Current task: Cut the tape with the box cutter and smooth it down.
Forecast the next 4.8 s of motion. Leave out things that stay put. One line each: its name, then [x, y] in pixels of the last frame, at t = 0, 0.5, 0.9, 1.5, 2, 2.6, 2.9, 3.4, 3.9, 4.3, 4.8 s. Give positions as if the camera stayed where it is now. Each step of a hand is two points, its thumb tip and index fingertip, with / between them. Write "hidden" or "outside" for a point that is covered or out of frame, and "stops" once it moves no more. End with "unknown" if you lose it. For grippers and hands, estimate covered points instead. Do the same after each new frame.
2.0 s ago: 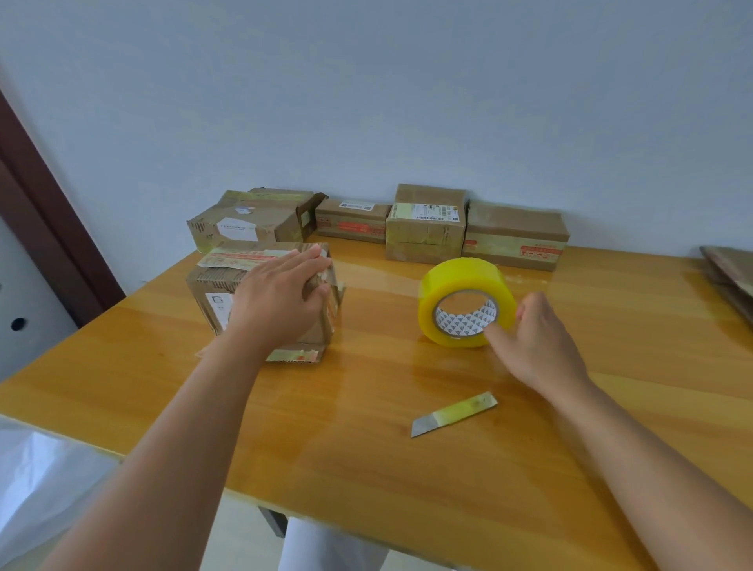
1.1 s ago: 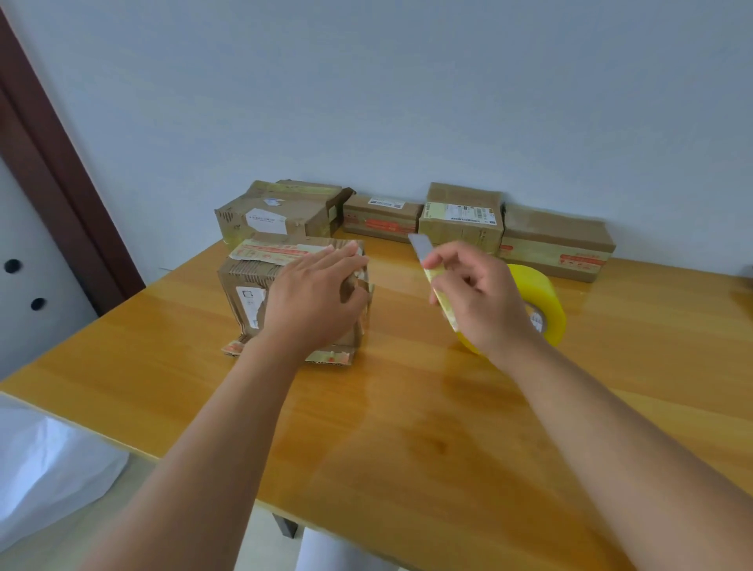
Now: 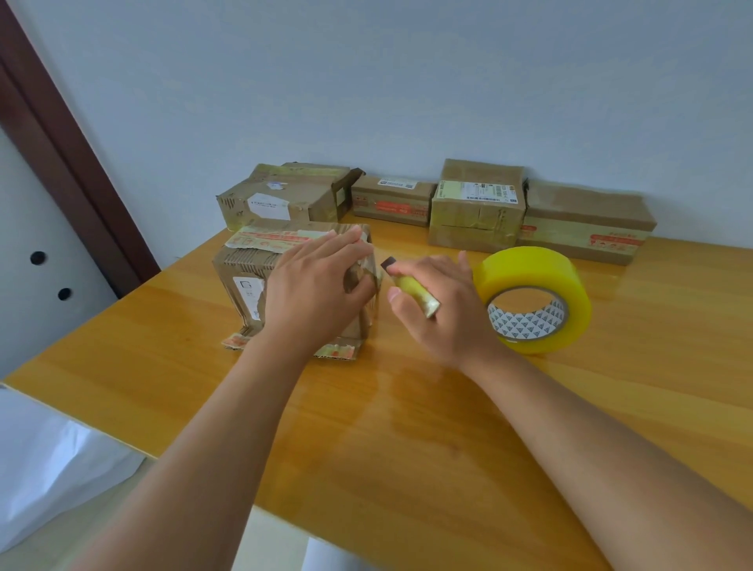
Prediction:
yellow-green box cutter: [409, 286] [409, 302] [415, 316] [384, 409] stops
worn cardboard box with white label and red-printed tape: [289, 292] [292, 291] [293, 291] [293, 290] [291, 290] [291, 289] [280, 289] stops
left hand: [366, 272]/[367, 250] [352, 259]/[372, 244] [353, 259]/[373, 243] [356, 259]/[372, 244] [356, 260]/[371, 247] [342, 259]/[368, 247] [331, 255]/[355, 245] [331, 256]/[356, 244] [332, 258]/[354, 248] [331, 257]/[355, 243] [336, 264]/[344, 234]
right hand: [392, 286]/[385, 273] [388, 295]/[373, 310] [406, 319]/[400, 314] [396, 343]/[410, 334] [400, 284]/[399, 262] [402, 283]/[399, 269] [412, 294]/[407, 284] [386, 345]/[383, 323] [367, 274]/[360, 292] [350, 257]/[341, 277] [339, 271]/[343, 281]

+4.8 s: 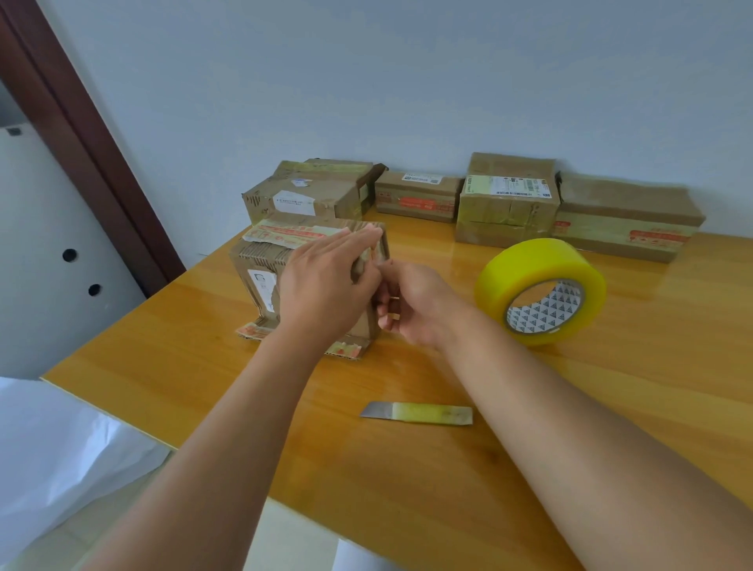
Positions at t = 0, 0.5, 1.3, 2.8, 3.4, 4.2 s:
worn cardboard box with white label and red-printed tape: [306, 287] [307, 286] [299, 289] outside outside outside
left hand: [366, 263]/[374, 232] [367, 269]/[373, 230] [367, 275]/[353, 195] outside/[634, 153] outside/[738, 256] outside/[695, 321]
right hand: [368, 270]/[373, 280] [371, 254]/[368, 292] [350, 234]/[351, 266] outside outside outside

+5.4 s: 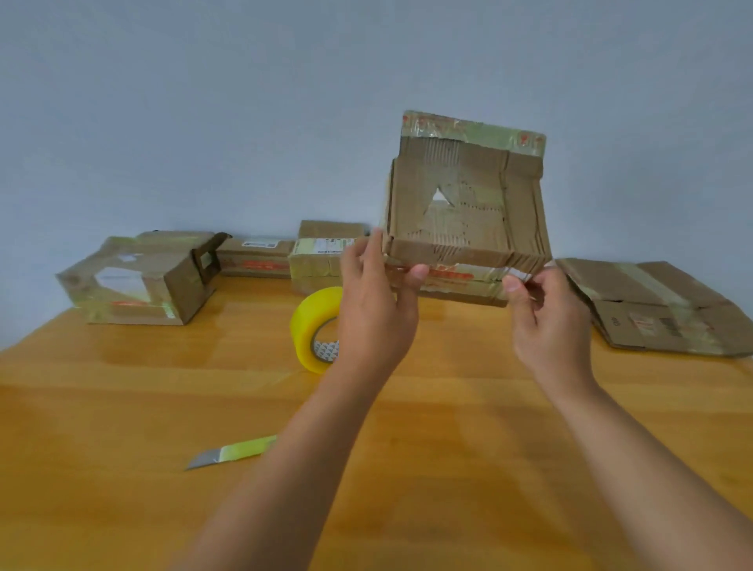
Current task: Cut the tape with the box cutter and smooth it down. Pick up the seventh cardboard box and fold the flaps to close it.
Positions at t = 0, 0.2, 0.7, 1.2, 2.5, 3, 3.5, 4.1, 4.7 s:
worn cardboard box with white label and red-printed tape: [466, 212] [345, 176] [87, 334] [18, 365] hidden hidden hidden hidden [196, 333]
brown folding cardboard box with old tape marks: [654, 306] [654, 306] [654, 306] [654, 306] [654, 306] [657, 308] [567, 327] [488, 392] [481, 332]
left hand: [421, 261]/[381, 227] [297, 223]/[260, 192] outside/[5, 351] [75, 383]/[60, 356] [557, 346]/[543, 295] [564, 367]/[542, 333] [528, 347]/[510, 322] [468, 360]/[417, 321] [473, 311]/[421, 279]
right hand: [509, 279]/[519, 290] [396, 233]/[409, 243] [124, 372]/[159, 377] [99, 412]/[109, 404] [582, 344]/[584, 324] [595, 344]/[618, 325] [588, 389]/[610, 402] [595, 404]/[602, 396] [545, 351]/[572, 336]

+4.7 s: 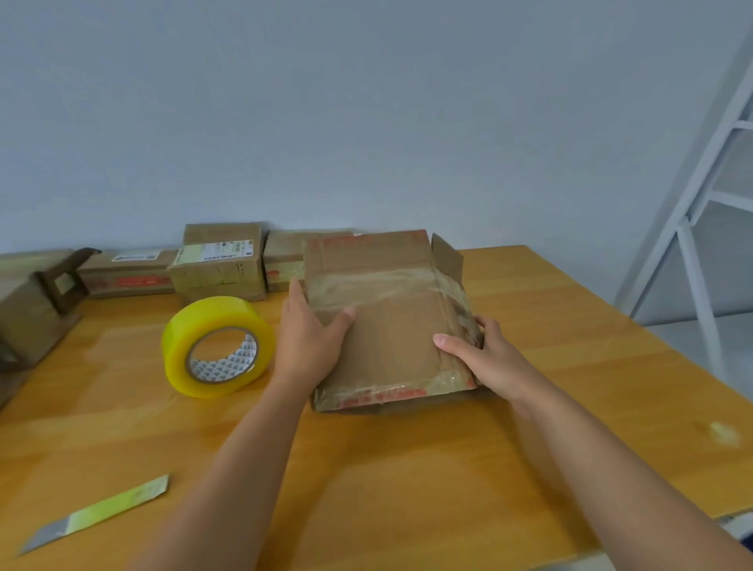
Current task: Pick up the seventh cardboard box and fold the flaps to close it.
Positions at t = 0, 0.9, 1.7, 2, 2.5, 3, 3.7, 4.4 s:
brown folding cardboard box with old tape marks: [386, 321] [392, 295] [383, 299] [376, 294] [374, 296] [373, 299] [393, 296] [395, 306]
left hand: [362, 303]/[310, 276] [346, 290]/[306, 260] [305, 192]/[342, 219] [308, 152]/[348, 209] [269, 218]/[351, 238] [273, 215]/[343, 257] [311, 260]/[346, 248] [322, 271]/[294, 201]
right hand: [433, 334]/[465, 313] [442, 309]/[444, 276] [432, 309]/[451, 262] [427, 313]/[447, 268] [426, 313]/[447, 269] [441, 268]/[476, 207] [486, 247]/[465, 288] [459, 260]/[473, 204]

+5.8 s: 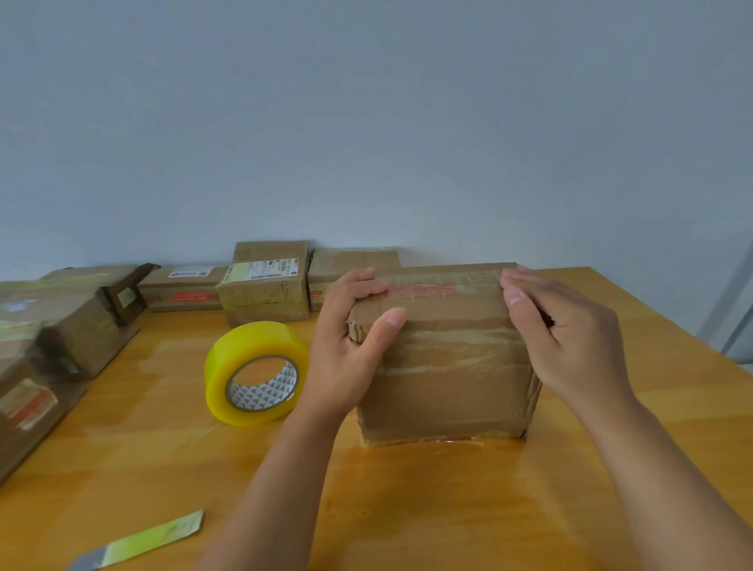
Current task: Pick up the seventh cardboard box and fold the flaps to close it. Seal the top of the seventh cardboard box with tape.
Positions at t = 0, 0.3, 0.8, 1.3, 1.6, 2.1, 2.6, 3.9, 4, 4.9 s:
yellow roll of packing tape: [258, 373] [258, 373] [258, 373] [258, 373] [258, 373] [251, 376] [245, 379] [247, 408] [250, 406] [246, 364]
brown folding cardboard box with old tape marks: [447, 356] [441, 354] [441, 358] [435, 370] [413, 394] [198, 487] outside outside outside outside
left hand: [400, 310]/[392, 286] [420, 333]/[393, 286] [418, 327]/[389, 290] [404, 345]/[371, 304] [372, 353]/[338, 303] [6, 482]/[17, 389] outside outside outside outside
right hand: [518, 292]/[499, 280] [520, 294]/[502, 280] [458, 314]/[465, 270] [377, 367]/[389, 271] [346, 387]/[366, 273] [330, 351]/[336, 290] [193, 378]/[214, 330] [186, 393]/[234, 391] [184, 393]/[238, 373] [164, 355]/[251, 360]

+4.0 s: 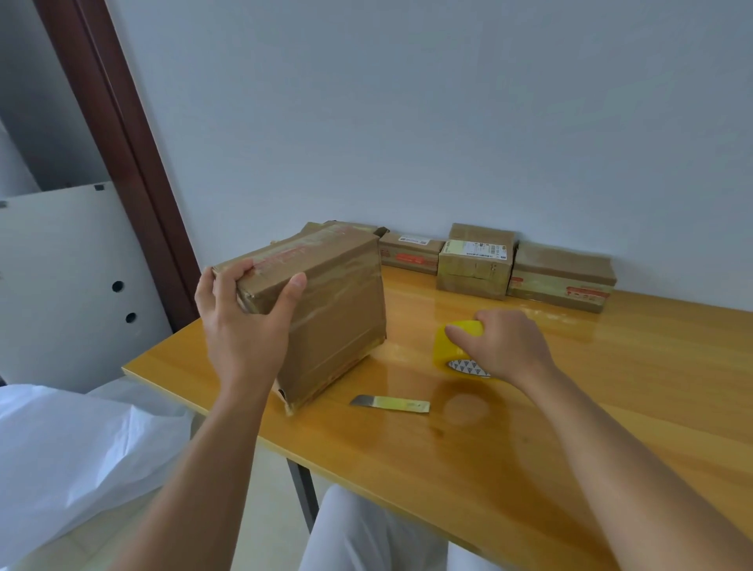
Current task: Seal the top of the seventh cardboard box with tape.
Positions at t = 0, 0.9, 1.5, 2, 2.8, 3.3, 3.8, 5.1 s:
yellow roll of packing tape: [466, 348] [494, 312] [743, 303] outside [675, 223] [696, 242] [699, 241] [750, 251]
brown folding cardboard box with old tape marks: [318, 313] [340, 307] [536, 313] [692, 374] stops
left hand: [299, 280]/[257, 261] [333, 273]/[294, 256] [534, 271]/[501, 238] [679, 325]/[657, 281] [594, 277]/[645, 279] [600, 240]/[627, 282] [611, 260]/[634, 279] [553, 265]/[556, 271]
right hand: [446, 319]/[470, 320] [475, 285]/[512, 308] outside outside [730, 146]/[718, 185] outside/[742, 218] outside/[713, 214] outside

